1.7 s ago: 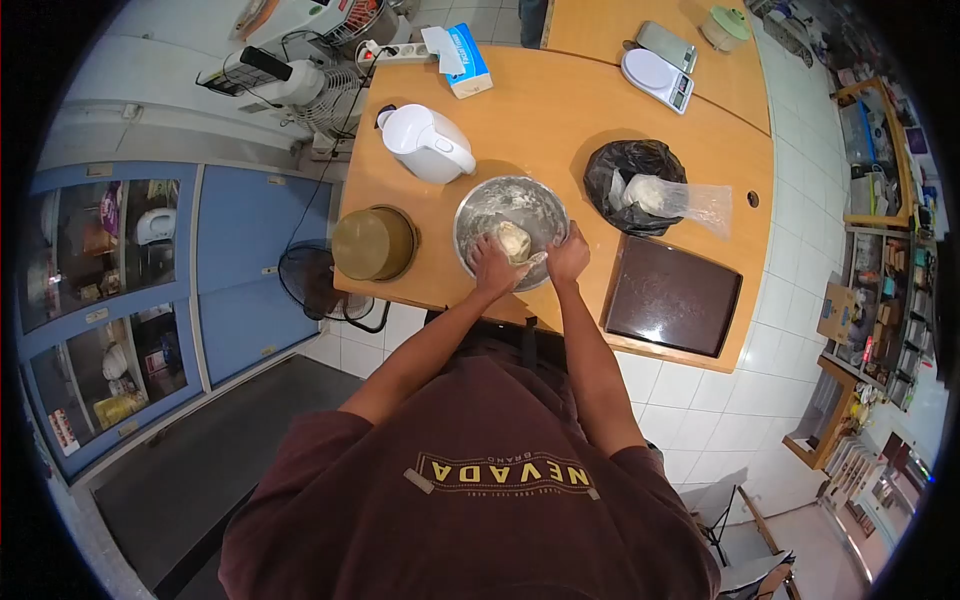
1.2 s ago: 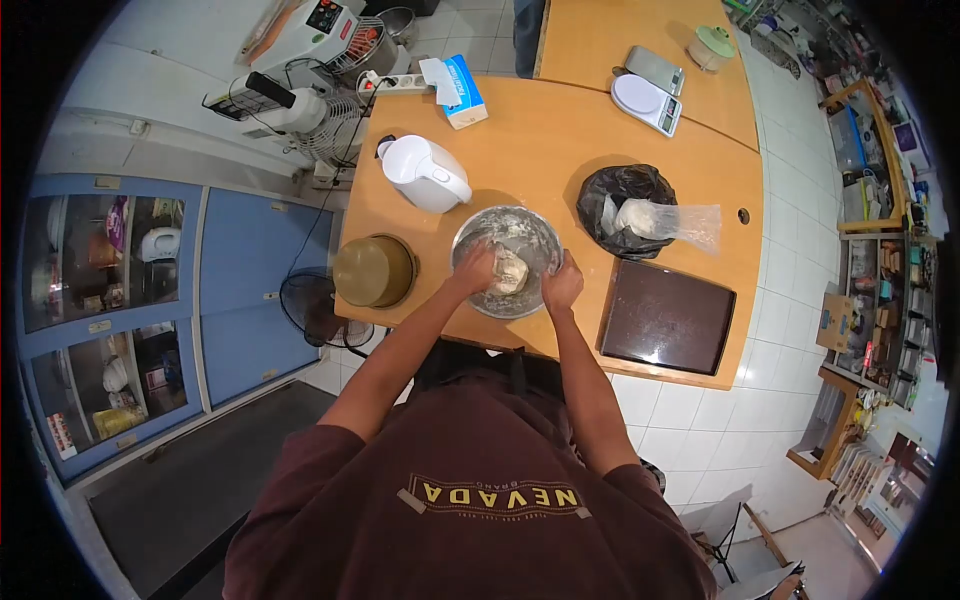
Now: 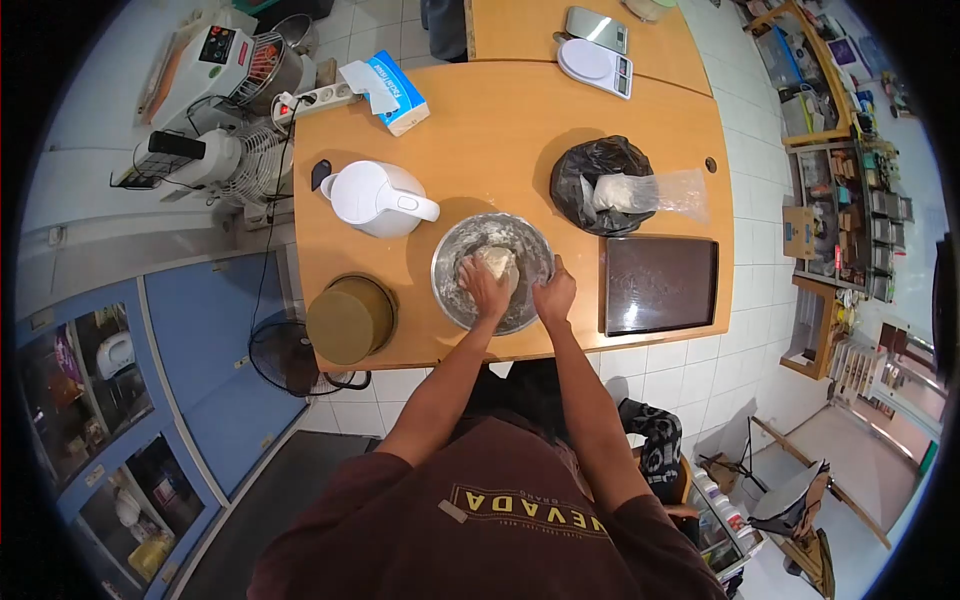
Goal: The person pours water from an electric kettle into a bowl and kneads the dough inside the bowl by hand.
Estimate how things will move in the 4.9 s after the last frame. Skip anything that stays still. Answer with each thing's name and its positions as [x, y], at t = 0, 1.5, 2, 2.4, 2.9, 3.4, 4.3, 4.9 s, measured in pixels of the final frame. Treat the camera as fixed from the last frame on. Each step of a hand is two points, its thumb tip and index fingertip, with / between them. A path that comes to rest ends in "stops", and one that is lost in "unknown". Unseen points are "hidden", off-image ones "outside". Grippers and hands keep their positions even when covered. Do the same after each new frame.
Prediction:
lump of dough: [495, 271] [500, 282] [503, 280] [508, 291] [509, 303] [498, 288] [491, 283] [508, 291]
left hand: [504, 273]/[476, 254] [512, 283]/[505, 259] [509, 291]/[493, 257] [504, 312]/[509, 267] [499, 313]/[519, 280] [496, 300]/[477, 262] [495, 302]/[484, 263] [506, 300]/[510, 260]

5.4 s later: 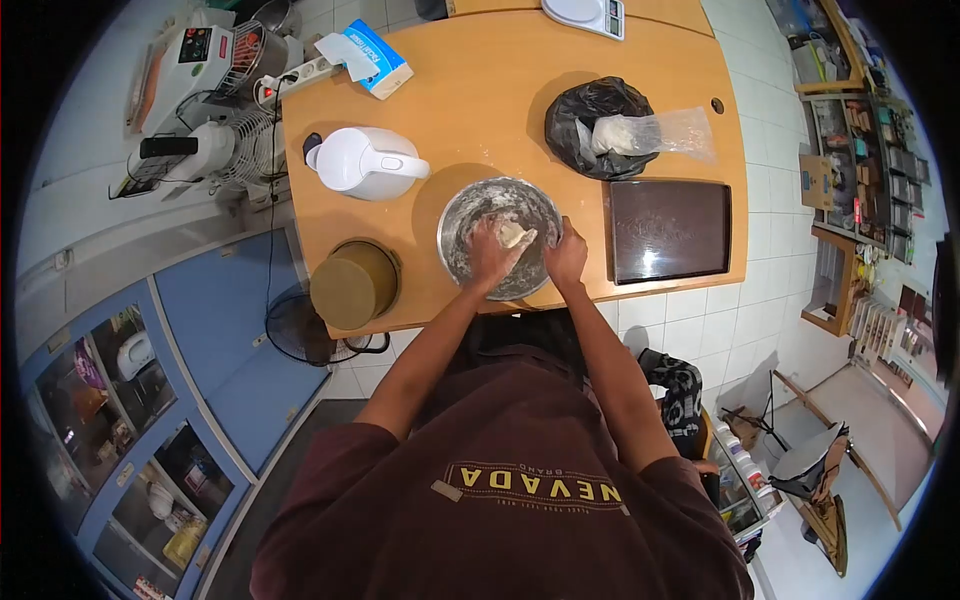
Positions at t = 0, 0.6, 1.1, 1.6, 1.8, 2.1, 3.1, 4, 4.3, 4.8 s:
left hand: [525, 242]/[504, 218] [528, 217]/[503, 197] [512, 221]/[487, 199] [496, 256]/[512, 214] [503, 250]/[518, 207] [506, 252]/[505, 208] [503, 255]/[500, 216] [527, 229]/[506, 200] [512, 213]/[487, 202] [509, 247]/[509, 218]

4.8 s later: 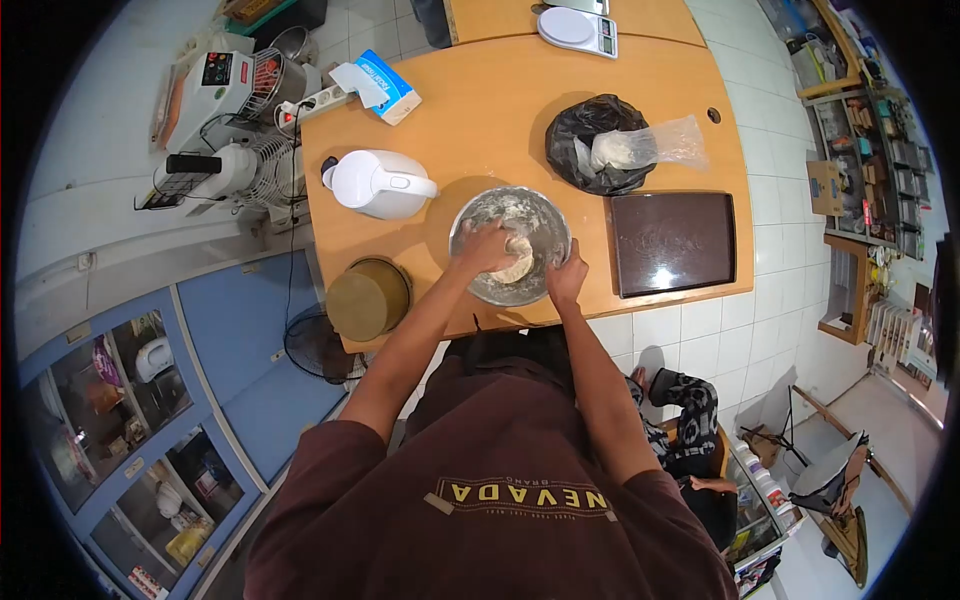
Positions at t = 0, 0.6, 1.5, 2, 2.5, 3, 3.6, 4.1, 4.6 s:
steel mixing bowl: [510, 246] [507, 251] [496, 229] [496, 237] [497, 237] [501, 229] [497, 241] [500, 243] [505, 235]
lump of dough: [511, 259] [515, 266] [499, 238] [505, 246] [504, 236] [515, 237] [511, 246] [518, 248] [499, 249]
left hand: [514, 262]/[514, 234] [507, 281]/[525, 238] [511, 259]/[476, 218] [515, 256]/[507, 224] [529, 230]/[510, 211] [522, 216]/[505, 203] [517, 248]/[509, 213] [509, 264]/[511, 222] [503, 264]/[488, 236]
right hand: [551, 261]/[564, 244] [550, 263]/[563, 244] [541, 247]/[554, 228] [544, 250]/[550, 229] [545, 255]/[550, 234] [547, 241]/[555, 217] [543, 251]/[551, 226] [545, 255]/[555, 229] [551, 247]/[559, 228]

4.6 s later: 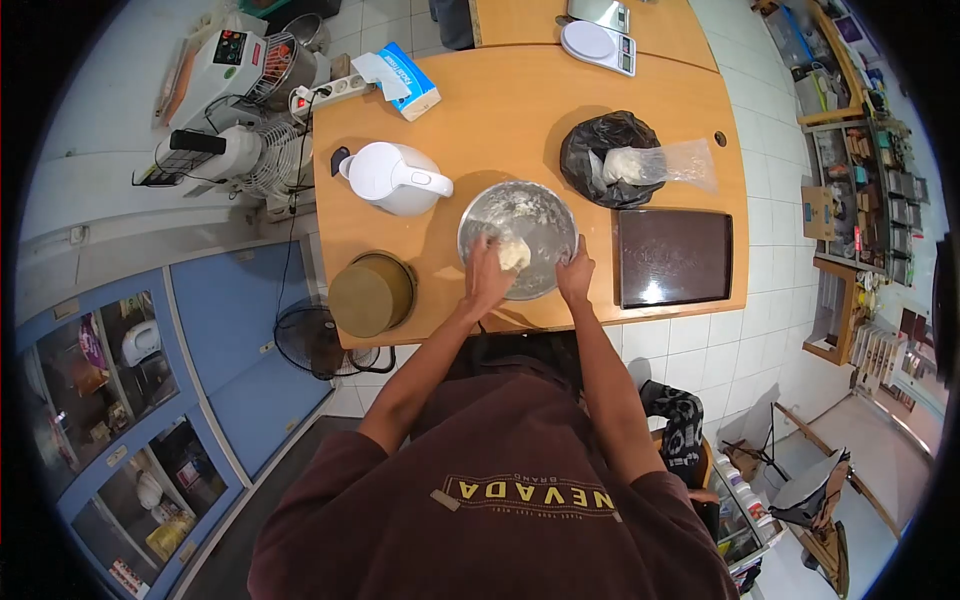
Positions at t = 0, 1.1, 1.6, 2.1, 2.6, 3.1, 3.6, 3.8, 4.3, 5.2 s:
left hand: [514, 268]/[502, 239] [529, 262]/[516, 231] [523, 231]/[502, 214] [514, 237]/[496, 205] [509, 266]/[496, 222] [528, 260]/[515, 234] [536, 226]/[516, 210] [526, 222]/[503, 213] [526, 267]/[514, 239] [536, 258]/[525, 228]
right hand: [562, 255]/[570, 236] [553, 267]/[562, 244] [553, 267]/[564, 244] [554, 245]/[562, 218] [551, 251]/[562, 224] [553, 258]/[562, 233] [558, 264]/[566, 248] [560, 259]/[567, 242] stops

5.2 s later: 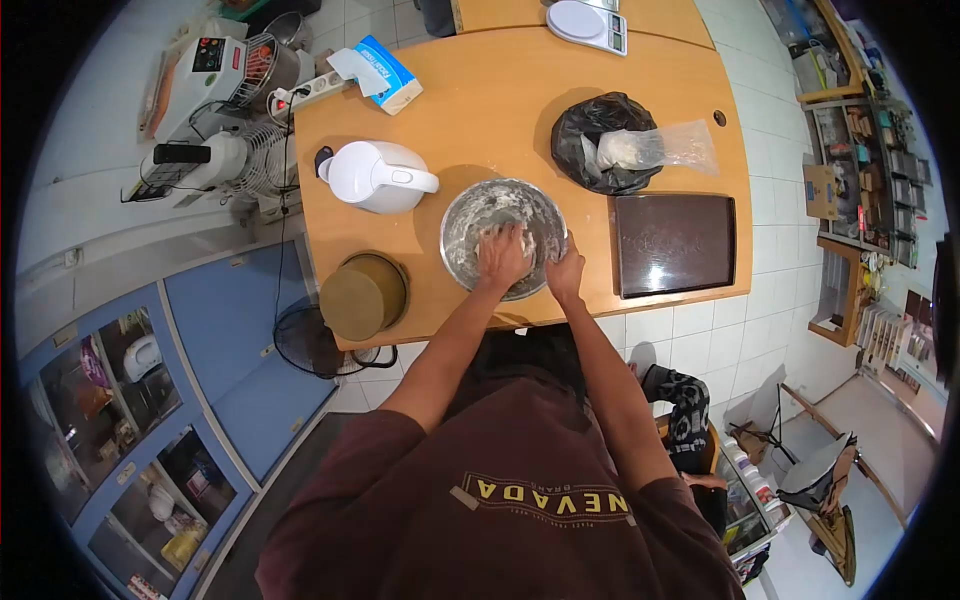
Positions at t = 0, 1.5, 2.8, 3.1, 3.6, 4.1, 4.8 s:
lump of dough: [510, 249] [515, 269] [511, 245] [508, 258] [500, 258] [505, 247] [506, 252]
left hand: [529, 251]/[517, 220] [522, 259]/[516, 224] [521, 256]/[508, 221] [517, 266]/[520, 235] [522, 262]/[515, 235] [525, 243]/[518, 219] [513, 251]/[496, 224]
right hand: [550, 254]/[559, 231] [552, 258]/[563, 238] [552, 262]/[562, 238] [552, 260]/[561, 238] [547, 264]/[554, 242] [544, 275]/[554, 255] [552, 244]/[560, 234]

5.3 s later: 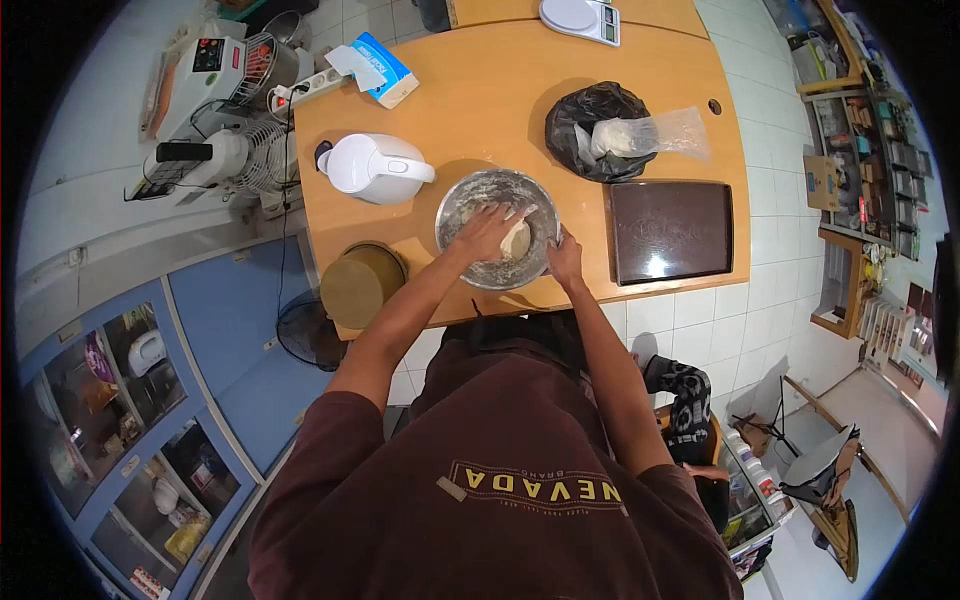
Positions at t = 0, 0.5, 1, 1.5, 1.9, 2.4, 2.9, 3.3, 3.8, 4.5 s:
left hand: [504, 256]/[518, 210] [502, 257]/[515, 216] [513, 240]/[512, 211] [517, 262]/[523, 229] [506, 229]/[484, 203] [521, 252]/[524, 215] [531, 236]/[512, 211] [519, 203]/[493, 196] [519, 217]/[500, 203] [522, 238]/[519, 195]
right hand: [548, 238]/[551, 224] [558, 233]/[563, 211] [557, 233]/[560, 210] [561, 236]/[565, 212] [563, 236]/[569, 211] [557, 236]/[562, 212] stops

